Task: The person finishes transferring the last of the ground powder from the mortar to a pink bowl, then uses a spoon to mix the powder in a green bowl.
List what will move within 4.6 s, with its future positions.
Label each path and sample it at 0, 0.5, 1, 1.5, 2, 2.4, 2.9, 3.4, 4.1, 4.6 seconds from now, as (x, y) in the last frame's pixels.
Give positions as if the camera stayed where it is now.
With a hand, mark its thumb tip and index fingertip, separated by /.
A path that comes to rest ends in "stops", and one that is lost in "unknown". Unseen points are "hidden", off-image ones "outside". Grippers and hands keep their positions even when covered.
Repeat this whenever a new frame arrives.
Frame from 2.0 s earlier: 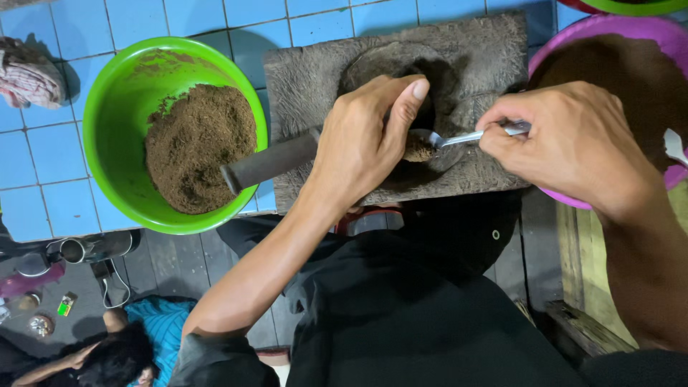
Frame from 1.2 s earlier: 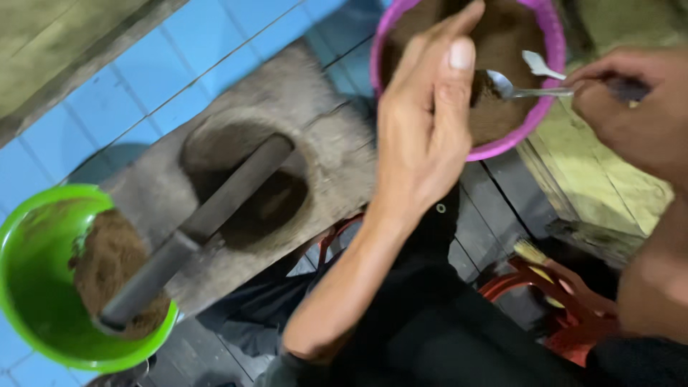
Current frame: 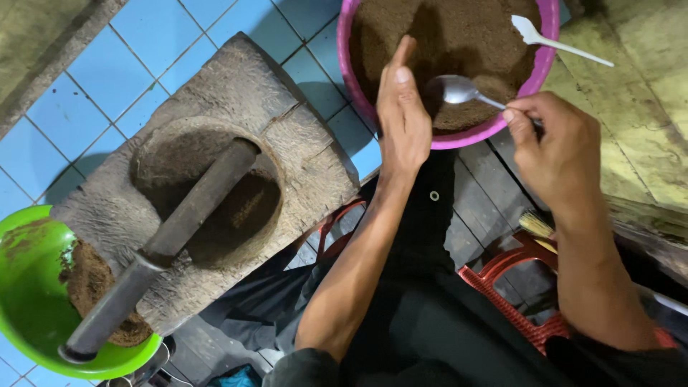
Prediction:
metal spoon: (486, 100) (363, 151) (213, 213) (243, 214) (270, 214) (280, 200) (402, 133) (494, 71) (370, 104) (263, 189)
left hand: (400, 79)/(406, 40) (144, 274)/(203, 128) (18, 311)/(77, 237) (42, 291)/(111, 222) (38, 291)/(108, 220) (19, 297)/(87, 217) (146, 173)/(240, 87) (394, 43)/(413, 10) (46, 307)/(97, 165) (197, 225)/(181, 220)

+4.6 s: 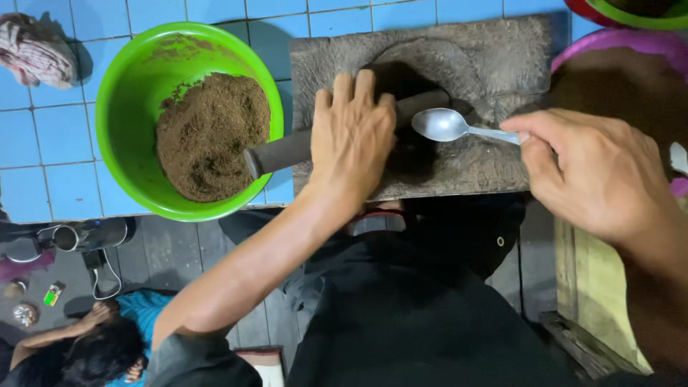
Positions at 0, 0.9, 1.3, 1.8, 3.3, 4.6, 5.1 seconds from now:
metal spoon: (486, 132) (503, 133) (501, 132) (498, 137) (436, 112) (447, 137) (447, 141)
dark cylindrical pestle: (346, 133) (363, 95) (389, 81) (389, 83) (387, 76) stops
left hand: (390, 127)/(382, 115) (393, 112)/(402, 58) (414, 105)/(426, 46) (416, 103)/(427, 44) (355, 129)/(390, 121) (402, 133)/(406, 134) (396, 129)/(400, 128)
right hand: (536, 137)/(509, 127) (549, 145)/(524, 135) (547, 147)/(519, 137) (544, 145)/(520, 137) (490, 136)/(465, 128) (477, 125)/(459, 130) (476, 126)/(461, 134)

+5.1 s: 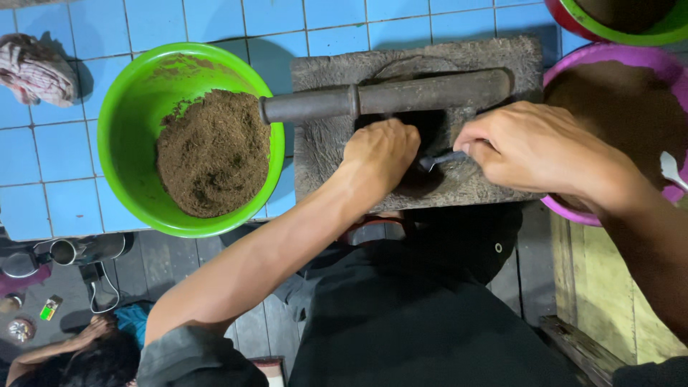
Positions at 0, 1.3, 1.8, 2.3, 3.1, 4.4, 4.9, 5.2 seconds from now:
metal spoon: (447, 157) (519, 137) (532, 140) (540, 142) (685, 190) (504, 160) (470, 111) (475, 118)
left hand: (395, 143)/(399, 142) (421, 82)/(457, 46) (454, 75)/(459, 80) (431, 72)/(474, 53) outside (402, 157)/(468, 108) (388, 106)/(411, 108) (374, 107)/(403, 109)
right hand: (474, 143)/(460, 150) (559, 138)/(541, 131) (570, 143)/(554, 138) (575, 147)/(560, 144) outside (543, 167)/(527, 160) (510, 142)/(503, 149) (528, 154)/(494, 118)

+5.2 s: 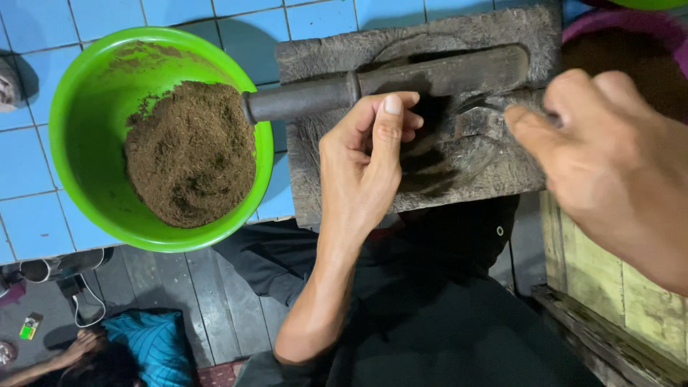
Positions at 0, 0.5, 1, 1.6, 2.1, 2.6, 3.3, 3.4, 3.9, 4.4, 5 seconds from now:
metal spoon: (495, 105) (489, 127) (465, 121) (440, 116) (459, 103) (464, 120) (472, 142) (480, 139) (501, 128) (510, 121) (630, 135)
left hand: (391, 103)/(419, 102) (386, 98)/(418, 98) (344, 91)/(383, 88) (345, 96)/(384, 93) (351, 101)/(387, 100) (391, 147)/(393, 158) (397, 150)/(394, 146) (411, 158)/(392, 153) (410, 131)/(412, 125) (384, 122)/(425, 67) (625, 43)/(637, 12)
right hand: (556, 143)/(516, 105) (536, 140)/(520, 114) (479, 138)/(449, 112) (468, 129)/(481, 141) (488, 115)/(480, 122) (495, 141)/(482, 134) (503, 129)/(485, 139) (515, 128)/(496, 139) (550, 115)/(523, 128) (561, 112)/(533, 117) outside/(659, 134)

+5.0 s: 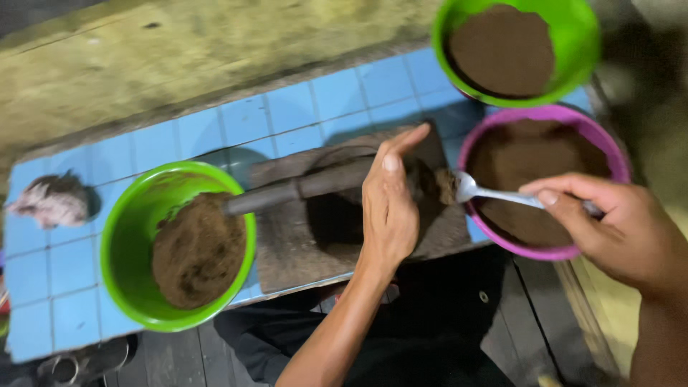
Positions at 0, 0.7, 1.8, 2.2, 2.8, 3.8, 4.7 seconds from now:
metal spoon: (503, 196) (592, 205) (591, 196) (548, 217) (553, 202) (570, 161) (528, 161)
left hand: (386, 158)/(424, 130) (546, 172)/(560, 157) (487, 166)/(504, 148) (484, 167)/(500, 149) (475, 163)/(491, 143) (497, 148)/(514, 132) (487, 146)/(505, 129)
right hand: (546, 196)/(524, 193) (612, 224)/(608, 214) (604, 219)/(595, 215) (565, 237)/(562, 231) (564, 230)/(561, 220) (582, 189)/(578, 181) (551, 188)/(545, 177)

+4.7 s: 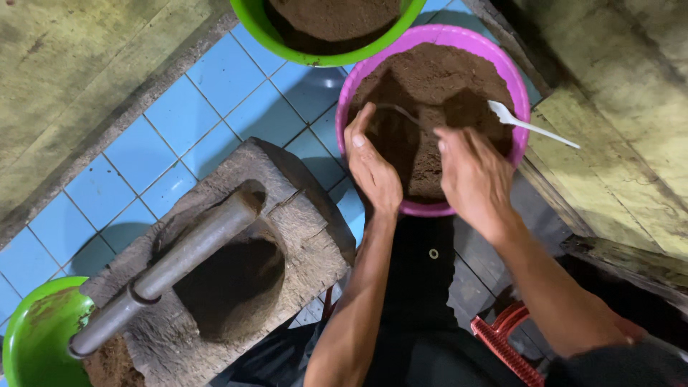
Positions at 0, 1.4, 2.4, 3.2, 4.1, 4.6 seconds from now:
metal spoon: (417, 123) (480, 140) (229, 316) (224, 294) (217, 281) (235, 272)
left hand: (352, 139)/(369, 106) (352, 204)/(389, 124) outside/(102, 351) outside/(110, 327) outside/(106, 327) outside/(130, 347)
right hand: (449, 146)/(440, 133) (516, 165)/(508, 149) (246, 317)/(244, 307) (252, 304)/(231, 294) (238, 294)/(229, 279) (254, 277)/(247, 262)

